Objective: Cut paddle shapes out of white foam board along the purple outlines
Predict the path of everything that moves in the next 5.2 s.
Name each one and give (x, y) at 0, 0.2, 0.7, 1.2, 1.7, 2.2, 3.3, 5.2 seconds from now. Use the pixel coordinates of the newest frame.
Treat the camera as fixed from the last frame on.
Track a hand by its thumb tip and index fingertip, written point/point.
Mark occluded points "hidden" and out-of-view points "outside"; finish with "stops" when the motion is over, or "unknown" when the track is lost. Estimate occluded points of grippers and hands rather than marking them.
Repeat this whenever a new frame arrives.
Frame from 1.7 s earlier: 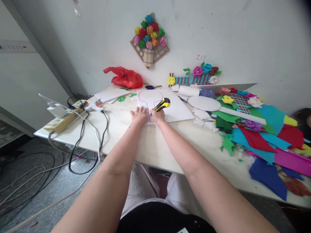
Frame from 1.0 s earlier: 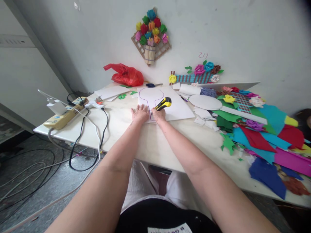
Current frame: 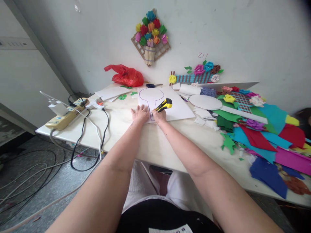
yellow and black utility knife: (164, 106) (164, 105) (165, 105) (164, 106) (164, 106) (165, 106) (165, 106) (180, 109)
left hand: (147, 110)/(148, 107) (148, 110)/(148, 107) (147, 111)/(148, 107) (148, 111)/(148, 107) (148, 110)/(149, 107) (148, 111)/(148, 107) (147, 111)/(148, 107) (141, 106)/(135, 101)
right hand: (153, 110)/(152, 111) (153, 111)/(152, 112) (153, 111)/(152, 112) (153, 112)/(153, 113) (153, 112)/(152, 115) (153, 113)/(153, 115) (154, 113)/(154, 116) (166, 105)/(167, 106)

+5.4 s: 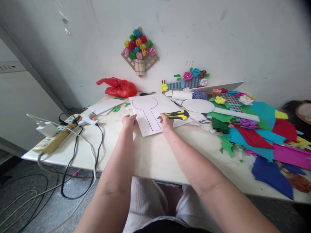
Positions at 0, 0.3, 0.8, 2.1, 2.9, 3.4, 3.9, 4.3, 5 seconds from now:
yellow and black utility knife: (175, 115) (175, 115) (177, 115) (179, 114) (178, 111) (171, 102) (165, 105) (160, 102) (159, 102)
white foam board with purple outline: (157, 112) (155, 111) (154, 110) (157, 110) (157, 109) (163, 115) (162, 120) stops
left hand: (137, 114)/(134, 113) (140, 115)/(139, 113) (139, 115)/(141, 112) (139, 115)/(139, 112) (142, 116)/(140, 112) (143, 118)/(143, 114) (144, 119)/(139, 114) (144, 118)/(142, 115) (143, 119)/(143, 114)
right hand: (161, 114)/(162, 114) (161, 114)/(161, 115) (162, 113)/(163, 114) (163, 111)/(164, 112) (161, 109)/(162, 110) (154, 103)/(156, 103) (151, 107)/(152, 107) (147, 107)/(148, 107) (147, 110)/(148, 109)

